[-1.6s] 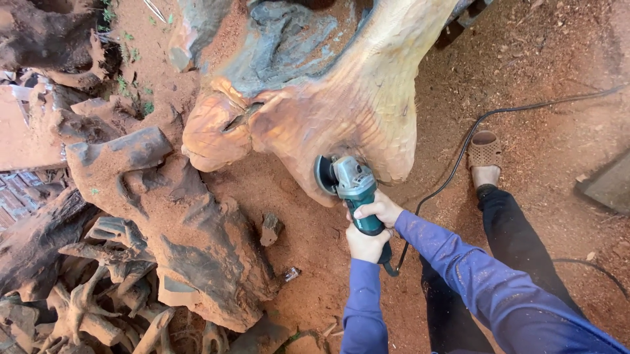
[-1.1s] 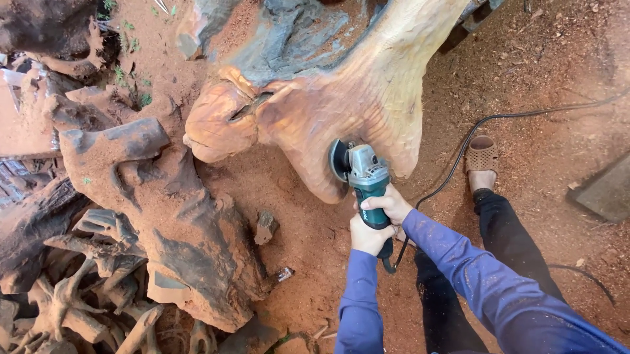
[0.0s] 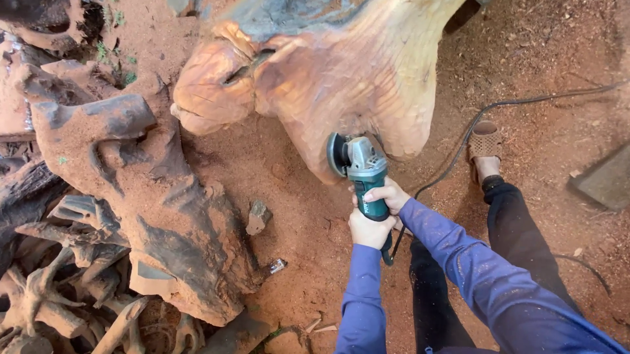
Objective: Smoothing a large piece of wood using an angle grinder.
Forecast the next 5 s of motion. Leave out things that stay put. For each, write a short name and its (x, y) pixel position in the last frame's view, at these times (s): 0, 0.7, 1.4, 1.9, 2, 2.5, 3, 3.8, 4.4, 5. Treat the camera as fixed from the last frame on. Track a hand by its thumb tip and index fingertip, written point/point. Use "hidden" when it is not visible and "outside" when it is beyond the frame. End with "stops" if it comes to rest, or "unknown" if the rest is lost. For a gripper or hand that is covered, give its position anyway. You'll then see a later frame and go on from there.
teal corded angle grinder: (368, 179) (372, 177) (367, 180) (352, 176) (351, 171) (355, 172) (361, 194) (362, 182) (360, 192) (364, 179)
left hand: (392, 216)/(372, 204) (398, 212)/(383, 207) (398, 211)/(382, 203) (382, 203)/(367, 193) (379, 198)/(365, 189) (382, 197)/(369, 190) (391, 203)/(375, 200) (390, 199)/(375, 196) (391, 201)/(374, 198) (395, 195)/(379, 190)
right hand: (363, 202)/(355, 193) (369, 199)/(358, 188) (362, 206)/(358, 189) (356, 201)/(355, 187) (356, 196)/(354, 181) (359, 196)/(355, 183) (374, 217)/(369, 204) (369, 208)/(360, 195) (369, 217)/(361, 204) (368, 205)/(365, 193)

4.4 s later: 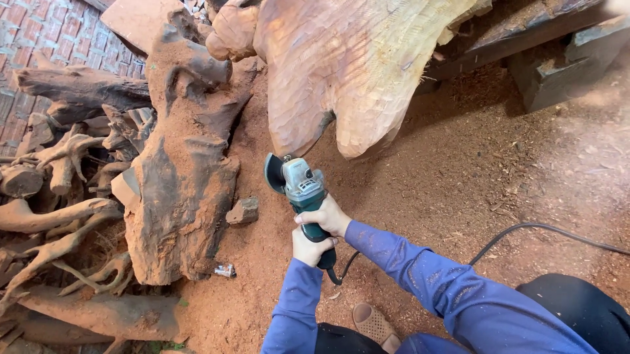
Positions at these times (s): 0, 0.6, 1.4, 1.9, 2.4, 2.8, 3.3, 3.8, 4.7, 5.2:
teal corded angle grinder: (307, 199) (316, 183) (305, 197) (311, 192) (324, 188) (310, 196) (293, 199) (290, 186) (275, 176) (277, 167)
left hand: (337, 238)/(324, 224) (344, 231)/(332, 216) (342, 237)/(331, 222) (347, 238)/(335, 222) (343, 232)/(335, 219) (334, 240)/(328, 219) (318, 247)/(311, 225) (309, 231)/(302, 207) (290, 222)/(291, 199) (284, 224)/(293, 201)
right hand: (294, 224)/(297, 207) (298, 204)/(305, 193) (289, 220)/(298, 207) (292, 217)/(301, 203) (306, 216)/(312, 194) (290, 217)/(297, 201) (265, 221)/(281, 208) (264, 204)/(280, 194) (253, 188)/(275, 185) (245, 175)/(266, 172)

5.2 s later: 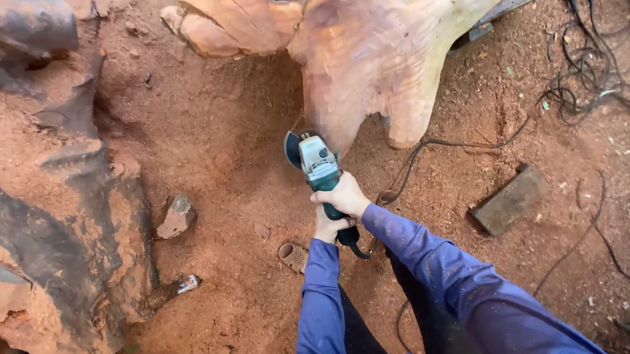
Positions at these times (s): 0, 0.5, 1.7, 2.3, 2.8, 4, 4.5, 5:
teal corded angle grinder: (323, 176) (319, 173) (342, 156) (325, 176) (327, 184) (222, 183) (198, 96) (209, 91)
left hand: (356, 220)/(341, 198) (356, 223)/(347, 194) (373, 211)/(365, 192) (366, 220)/(356, 200) (363, 224)/(349, 204) (278, 244)/(260, 212) (247, 164)/(238, 130) (248, 163)/(243, 134)
right hand: (310, 197)/(322, 186) (303, 196)/(318, 183) (319, 179)/(333, 170) (312, 198)/(324, 189) (315, 203)/(323, 196) (192, 208)/(219, 194) (167, 113)/(197, 112) (178, 102)/(205, 106)

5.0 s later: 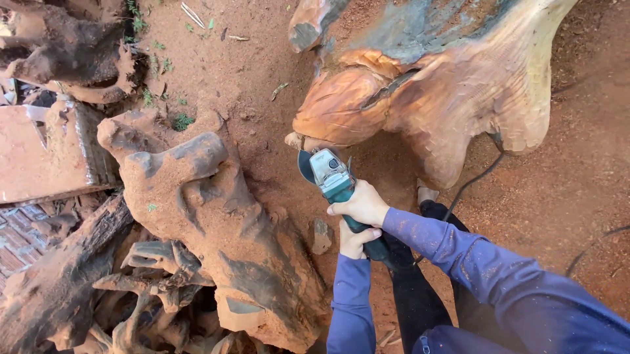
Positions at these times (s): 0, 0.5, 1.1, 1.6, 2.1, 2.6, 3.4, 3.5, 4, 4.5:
teal corded angle grinder: (338, 188) (348, 189) (363, 195) (343, 204) (338, 193) (354, 189) (367, 221) (370, 216) (366, 212) (349, 207)
left hand: (383, 232)/(370, 208) (385, 227)/(368, 203) (391, 232)/(377, 213) (378, 238)/(364, 215) (374, 228)/(360, 204) (381, 227)/(370, 208) (394, 250)/(379, 240) (393, 252)/(379, 238) (391, 247)/(377, 233) (381, 238)/(366, 217)
right hand: (326, 211)/(337, 197) (338, 213)/(344, 199) (354, 217)/(355, 202) (335, 230)/(339, 211) (329, 215)/(338, 197) (340, 208)/(347, 193) (370, 244)/(368, 212) (357, 241)/(357, 217) (350, 239)/(352, 219) (340, 228)/(346, 210)

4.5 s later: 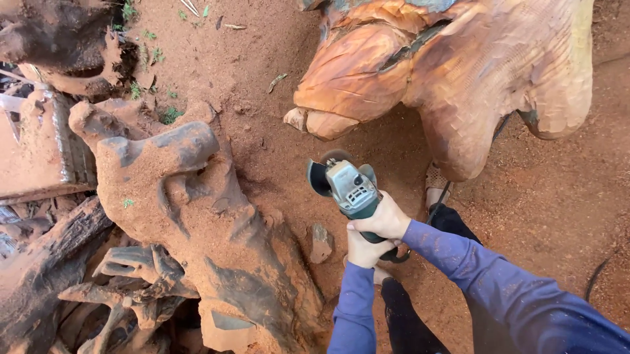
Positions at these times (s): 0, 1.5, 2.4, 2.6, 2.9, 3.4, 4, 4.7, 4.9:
teal corded angle grinder: (358, 202) (372, 179) (385, 173) (381, 176) (367, 162) (330, 154) (319, 146) (335, 149) (338, 151)
left hand: (397, 238)/(378, 214) (393, 218)/(375, 203) (403, 215)/(387, 199) (414, 226)/(401, 205) (423, 217)/(399, 192) (390, 214)/(379, 190) (370, 212)/(363, 190) (385, 216)/(374, 192) (391, 217)/(378, 193)
right hand: (348, 226)/(354, 206) (356, 208)/(357, 187) (369, 201)/(369, 186) (362, 199)/(371, 186) (351, 189)/(362, 177) (313, 180)/(336, 167) (290, 164)/(325, 154) (314, 166)/(340, 159) (318, 167)/(342, 160)

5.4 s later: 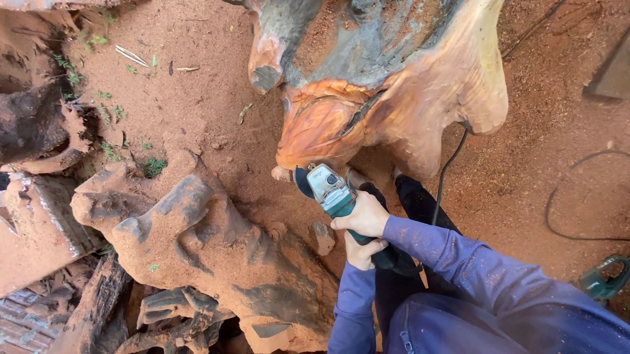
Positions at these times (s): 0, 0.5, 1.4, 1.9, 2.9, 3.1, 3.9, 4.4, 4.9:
teal corded angle grinder: (339, 201) (350, 201) (369, 196) (370, 199) (334, 204) (328, 208) (345, 202) (340, 204) (349, 203)
left hand: (387, 240)/(371, 223) (390, 231)/(375, 215) (407, 223)/(386, 209) (401, 230)/(382, 216) (366, 249)/(355, 225) (367, 249)/(357, 225) (365, 243)/(353, 222) (362, 238)/(350, 224) (366, 233)/(351, 218)
right hand: (330, 224)/(340, 208) (340, 223)/(346, 208) (365, 221)/(365, 206) (363, 225)/(363, 207) (319, 227)/(330, 212) (315, 230)/(323, 213) (329, 225)/(338, 206) (327, 224)/(333, 204) (334, 230)/(337, 209)

